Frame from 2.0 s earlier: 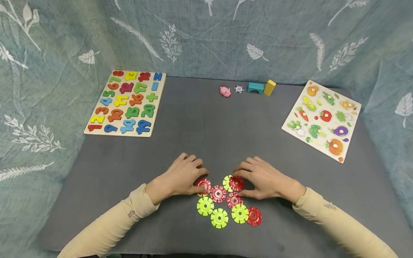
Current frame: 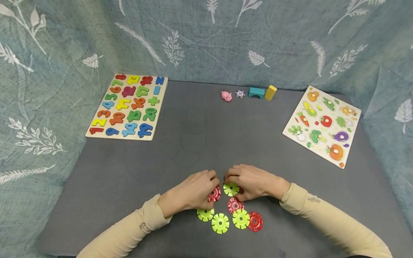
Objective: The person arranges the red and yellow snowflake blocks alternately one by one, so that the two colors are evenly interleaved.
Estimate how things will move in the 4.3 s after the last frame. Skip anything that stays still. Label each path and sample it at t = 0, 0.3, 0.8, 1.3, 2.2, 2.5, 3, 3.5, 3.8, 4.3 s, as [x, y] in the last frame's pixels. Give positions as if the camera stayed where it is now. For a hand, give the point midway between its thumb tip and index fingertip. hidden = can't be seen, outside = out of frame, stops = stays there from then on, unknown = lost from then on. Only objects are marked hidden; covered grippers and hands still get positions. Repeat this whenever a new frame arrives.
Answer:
red snowflake block: [214, 193] [202, 172] [173, 147] [169, 147] [169, 147] [169, 147] [169, 148] [169, 147] hidden hidden
yellow snowflake block: [231, 188] [231, 189] [231, 189] [227, 180] [184, 146] [181, 146] [181, 146] stops
left hand: [206, 193] [197, 171] [168, 147] [164, 147] [162, 150] [161, 151] [162, 150] [167, 148] [179, 146] [181, 145]
right hand: [222, 189] [221, 189] [221, 189] [216, 180] [177, 148] [174, 148] [172, 147] [195, 150] [221, 169] [237, 186]

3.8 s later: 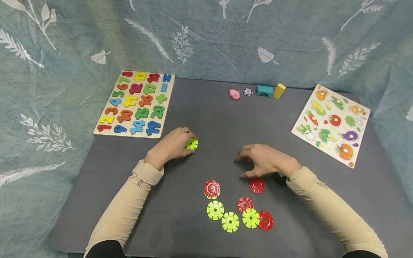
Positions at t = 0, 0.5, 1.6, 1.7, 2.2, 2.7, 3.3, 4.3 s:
red snowflake block: [257, 186] [257, 185] [222, 150] [218, 147] [205, 143] stops
yellow snowflake block: [230, 222] [230, 222] [230, 222] [230, 222] [230, 222] [230, 222] [230, 222] [226, 229]
right hand: [230, 168] [246, 185] [212, 149] [208, 146] [196, 142] [194, 143] [209, 161] [222, 225]

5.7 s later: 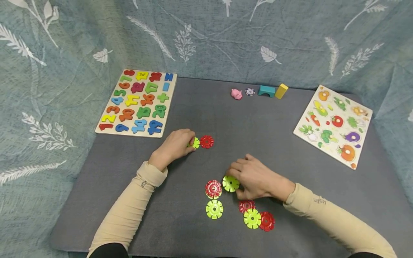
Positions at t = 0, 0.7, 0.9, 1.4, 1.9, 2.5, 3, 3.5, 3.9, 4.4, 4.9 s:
yellow snowflake block: [231, 183] [224, 144] stops
red snowflake block: [267, 221] [267, 221] [267, 221] [267, 221] [267, 221] [267, 221] [267, 221] [266, 220] [265, 220] [266, 195] [249, 161]
right hand: [224, 182] [216, 144] [215, 143] [213, 143] [213, 144] [223, 166] [245, 207] [255, 219] [254, 218] [254, 194] [238, 161]

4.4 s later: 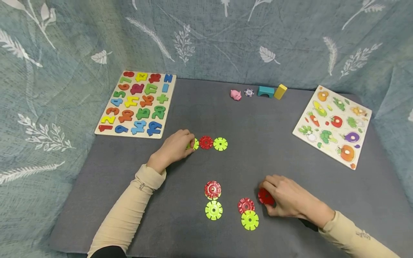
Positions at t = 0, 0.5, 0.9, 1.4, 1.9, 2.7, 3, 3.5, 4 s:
red snowflake block: [266, 196] [249, 161] [240, 147] [234, 143] stops
right hand: [254, 195] [237, 162] [229, 148] [222, 143] [223, 146] [237, 222] [241, 224] [244, 221] [243, 215]

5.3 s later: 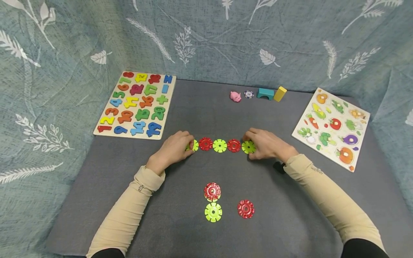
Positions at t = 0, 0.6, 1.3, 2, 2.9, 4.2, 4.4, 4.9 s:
red snowflake block: [246, 209] [246, 209] [246, 209] [245, 210] [247, 204] [265, 150] stops
right hand: [237, 148] [236, 148] [235, 161] [234, 210] [238, 202] [253, 151] [252, 150] [250, 149]

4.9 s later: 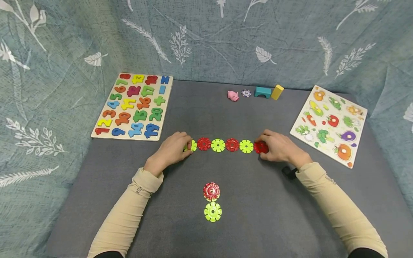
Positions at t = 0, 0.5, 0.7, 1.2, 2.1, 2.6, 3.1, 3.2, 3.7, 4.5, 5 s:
yellow snowflake block: [213, 212] [213, 212] [213, 212] [213, 212] [212, 213] [218, 215] [227, 214] [232, 209] [261, 179] [275, 150] [275, 148]
right hand: [248, 148] [243, 150] [235, 159] [209, 187] [203, 214] [209, 216] [218, 213] [222, 209] [248, 179] [261, 151] [261, 149]

